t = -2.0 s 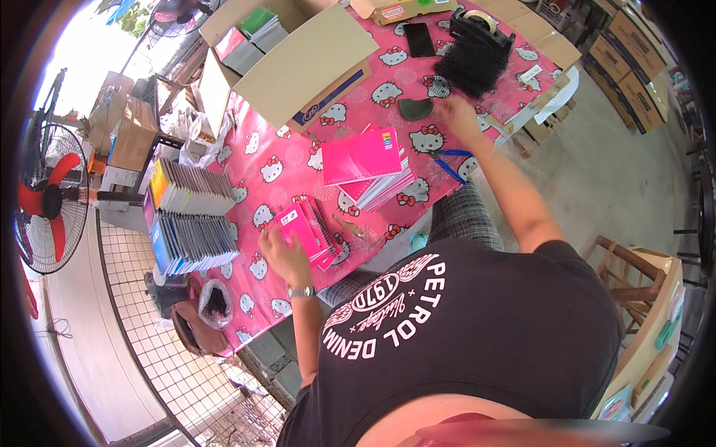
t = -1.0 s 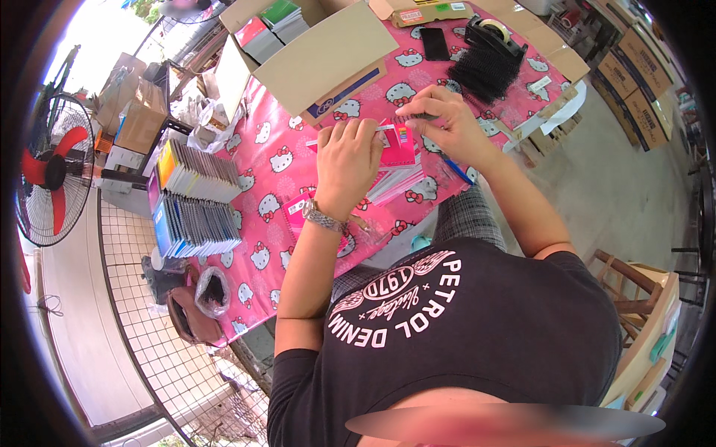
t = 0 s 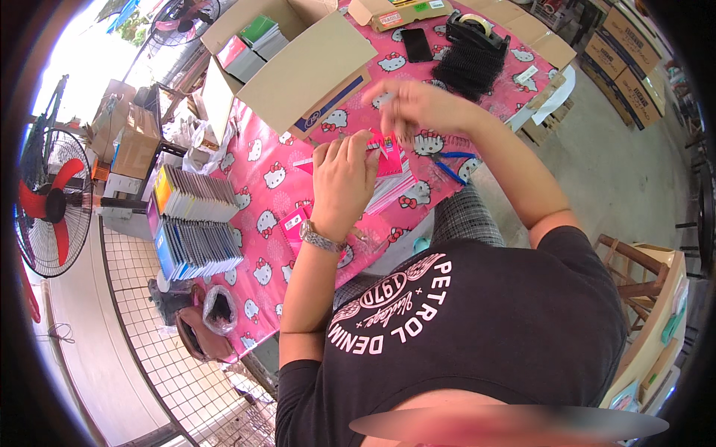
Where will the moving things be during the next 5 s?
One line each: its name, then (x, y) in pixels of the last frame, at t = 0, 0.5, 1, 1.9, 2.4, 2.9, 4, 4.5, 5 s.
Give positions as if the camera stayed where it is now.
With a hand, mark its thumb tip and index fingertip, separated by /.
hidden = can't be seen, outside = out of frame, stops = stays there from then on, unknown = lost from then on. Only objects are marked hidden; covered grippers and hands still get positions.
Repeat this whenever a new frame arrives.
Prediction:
dark green rubber pad: (394, 107) (376, 99) (390, 118) (341, 131) (345, 127) (420, 118) stops
blue-handled cutting pliers: (450, 163) (450, 163) (450, 163) (450, 163) (450, 163) (443, 162) (344, 182) (442, 147) (443, 166)
pink notebook: (369, 156) (360, 158) (360, 158) (358, 161) (356, 159) (350, 134) (341, 139) (262, 223) (303, 215)
black spiral binding coil: (420, 139) (435, 137) (419, 141) (378, 140) (356, 143) (344, 119) (341, 130) (261, 222) hidden
left hand: (374, 151)/(366, 140) (363, 159)/(346, 148) (368, 158)/(347, 143) (340, 156)/(324, 142) (327, 155)/(321, 144) (320, 151)/(317, 148) (324, 170)/(319, 154) (246, 222)/(250, 216) (305, 182)/(294, 170)
right hand: (387, 108)/(374, 104) (390, 110)/(381, 104) (402, 130)/(373, 128) (363, 129)/(342, 126) (353, 119)/(348, 120) (437, 168)/(440, 144) (351, 187)/(344, 173) (437, 156)/(435, 139) (449, 102)/(447, 99)

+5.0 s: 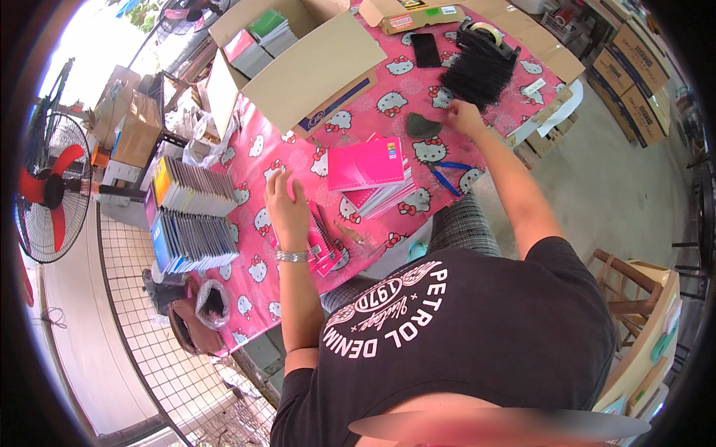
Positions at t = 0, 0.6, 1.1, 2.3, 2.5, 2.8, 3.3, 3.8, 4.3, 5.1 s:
dark green rubber pad: (422, 126) hidden hidden (383, 117) (384, 139) (382, 151) (369, 148) (350, 140) (344, 138) (409, 141)
blue-handled cutting pliers: (445, 173) (445, 173) (445, 173) (445, 173) (445, 173) (445, 173) (445, 173) (445, 173) (445, 173) (429, 170)
pink notebook: (300, 218) (282, 243) stops
pink notebook: (365, 163) (366, 164) (370, 166) (362, 164) (365, 168) (367, 173) (367, 171) (362, 168) (362, 167) (350, 149)
black spiral binding coil: (447, 103) (417, 135) (409, 143) (433, 140) (405, 152) (386, 161) (375, 163) (362, 158) (356, 158) (346, 138)
left hand: (304, 185)/(293, 172) (362, 165)/(367, 151) (374, 158)/(367, 148) (368, 168)/(356, 157) (369, 167)/(356, 157) (369, 170)/(354, 158) (367, 173)/(350, 154) (343, 173)/(332, 158) (341, 167)/(327, 155) (328, 158)/(321, 151)
right hand: (452, 109)/(450, 106) (412, 142)/(400, 131) (405, 150)/(390, 141) (387, 130)/(364, 119) (390, 157)/(362, 143) (387, 158)/(363, 150) (377, 158)/(355, 148) (361, 155)/(338, 148) (349, 149)/(325, 143) (422, 175)/(425, 149)

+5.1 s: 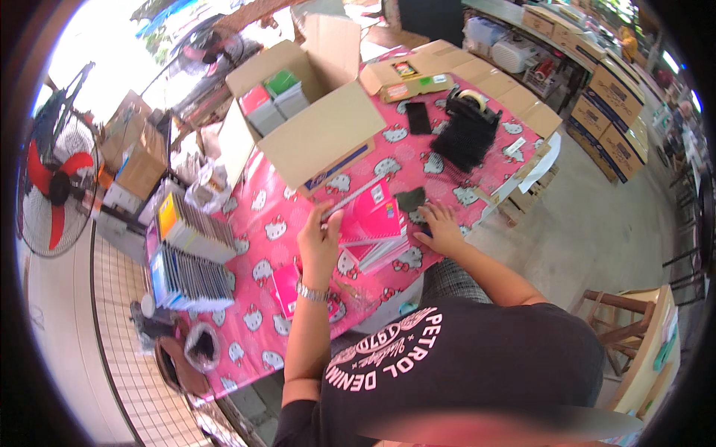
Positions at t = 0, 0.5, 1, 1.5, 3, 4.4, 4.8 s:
blue-handled cutting pliers: (425, 228) (396, 228) (366, 234) (371, 237) (431, 240) stops
pink notebook: (360, 205) (366, 206) (365, 200) (363, 200) (292, 291) stops
black spiral binding coil: (355, 196) (363, 190) (361, 197) (358, 197) hidden (280, 293) (280, 293)
black spiral binding coil: hidden hidden hidden hidden (442, 152) (404, 201) (403, 206)
left hand: (338, 212)/(332, 205) (343, 213)/(337, 203) (343, 220)/(339, 208) (346, 223)/(341, 213) (372, 237)/(375, 226) (367, 214)/(356, 209) (367, 217)/(356, 212)
right hand: (417, 234)/(420, 210) (395, 244)/(393, 211) (368, 246)/(357, 214) (372, 247)/(363, 221) (443, 163)/(436, 157) (398, 206)/(387, 195) (396, 210)/(382, 201)

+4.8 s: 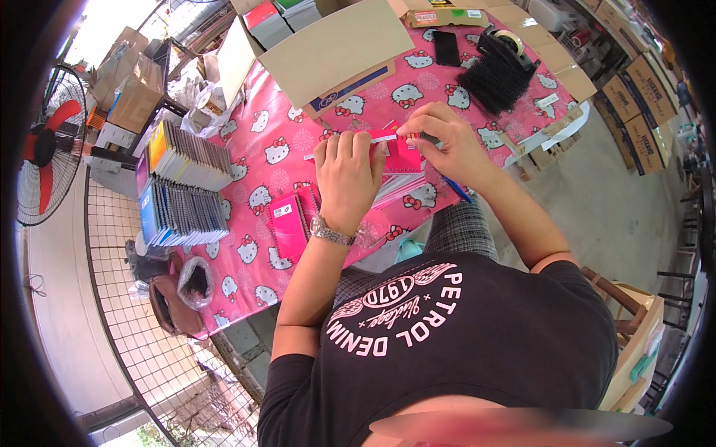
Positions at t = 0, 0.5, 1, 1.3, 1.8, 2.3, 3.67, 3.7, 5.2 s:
dark green rubber pad: hidden hidden (423, 130) (418, 130) (400, 125) (396, 120) (436, 123) stops
blue-handled cutting pliers: (454, 187) (454, 187) (454, 187) (454, 187) (454, 187) (454, 187) (453, 173) (454, 173) (360, 153)
pink notebook: (383, 153) (378, 154) (384, 151) (384, 156) (378, 157) (379, 158) (364, 145) (361, 146) (366, 124)
black spiral binding coil: (424, 137) (421, 147) (441, 138) (431, 148) (413, 144) (400, 146) (375, 122) (373, 121) (368, 116)
left hand: (380, 146)/(367, 139) (396, 151)/(389, 134) (391, 154)/(375, 139) (389, 155)/(368, 141) (388, 157)/(365, 138) (382, 155)/(361, 134) (348, 136)/(339, 127) (349, 135)/(338, 125) (338, 144)/(339, 130)
right hand: (415, 141)/(400, 128) (412, 120)/(398, 105) (425, 138)/(432, 118) (429, 132)/(401, 125) (423, 134)/(395, 124) (410, 137)/(384, 127) (454, 181)/(460, 158) (456, 180)/(461, 158) (362, 166)/(359, 137)

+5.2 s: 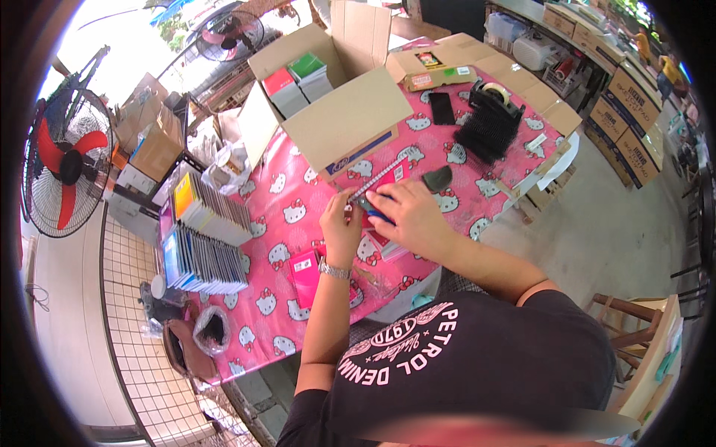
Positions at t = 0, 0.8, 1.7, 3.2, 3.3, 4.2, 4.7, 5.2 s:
dark green rubber pad: (437, 178) (437, 178) (437, 178) (437, 178) (437, 178) (437, 178) (418, 158) (423, 169)
blue-handled cutting pliers: (375, 209) (365, 214) (454, 223) stops
pink notebook: (378, 184) (360, 170) (316, 271) (305, 276) stops
black spiral binding coil: (378, 178) (356, 167) hidden hidden hidden hidden hidden hidden
left hand: (354, 204)/(354, 191) (343, 209)/(338, 191) (310, 245)/(302, 237) (397, 192)/(389, 187) (398, 192)/(388, 188) (407, 202)/(403, 189) (393, 201)/(378, 189) (387, 201)/(377, 187)
right hand: (376, 221)/(373, 196) (375, 225)/(366, 207) (461, 180)/(466, 171) (434, 180)/(424, 171) (434, 183)/(423, 174) (419, 169)/(416, 158) (430, 163)/(405, 155) (429, 173)/(403, 169)

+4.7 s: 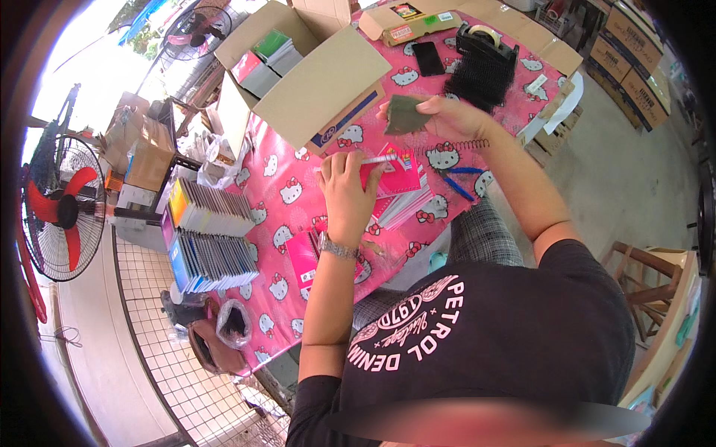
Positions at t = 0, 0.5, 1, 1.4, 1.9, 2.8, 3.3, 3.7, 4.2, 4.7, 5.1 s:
dark green rubber pad: (406, 114) (411, 126) (383, 139) (379, 137) (433, 139) (433, 144) (433, 144) (433, 144) (433, 144) (433, 144) hidden
blue-handled cutting pliers: (456, 179) (456, 179) (456, 179) (456, 179) (456, 179) (387, 197) (454, 153) (453, 186) stops
pink notebook: (383, 175) (385, 172) (381, 174) (378, 175) (376, 172) (365, 164) (288, 230) (309, 253) (302, 250) stops
black spiral binding coil: (443, 146) (434, 149) (402, 152) (389, 154) (375, 149) (367, 151) (273, 229) (297, 259) (293, 264) hidden hidden
black spiral binding coil: hidden hidden hidden hidden hidden hidden hidden hidden (463, 99) (423, 134) (428, 140)
left hand: (383, 165)/(366, 155) (377, 166)/(364, 152) (367, 168)/(354, 158) (367, 167)/(353, 154) (356, 165)/(349, 156) (354, 182)/(351, 166) (286, 249)/(280, 242) (308, 271)/(298, 269) (392, 199)/(388, 182) (384, 165)/(382, 156) (388, 156)/(380, 148)
right hand: (419, 118)/(391, 113) (417, 130)/(389, 129) (395, 139)/(375, 137) (386, 145)/(363, 139) (432, 149)/(432, 127) (393, 210)/(382, 176) (448, 168)/(446, 146) (468, 125)/(468, 114) (468, 110)/(468, 108) (430, 135)/(415, 127) (422, 146)/(414, 136)

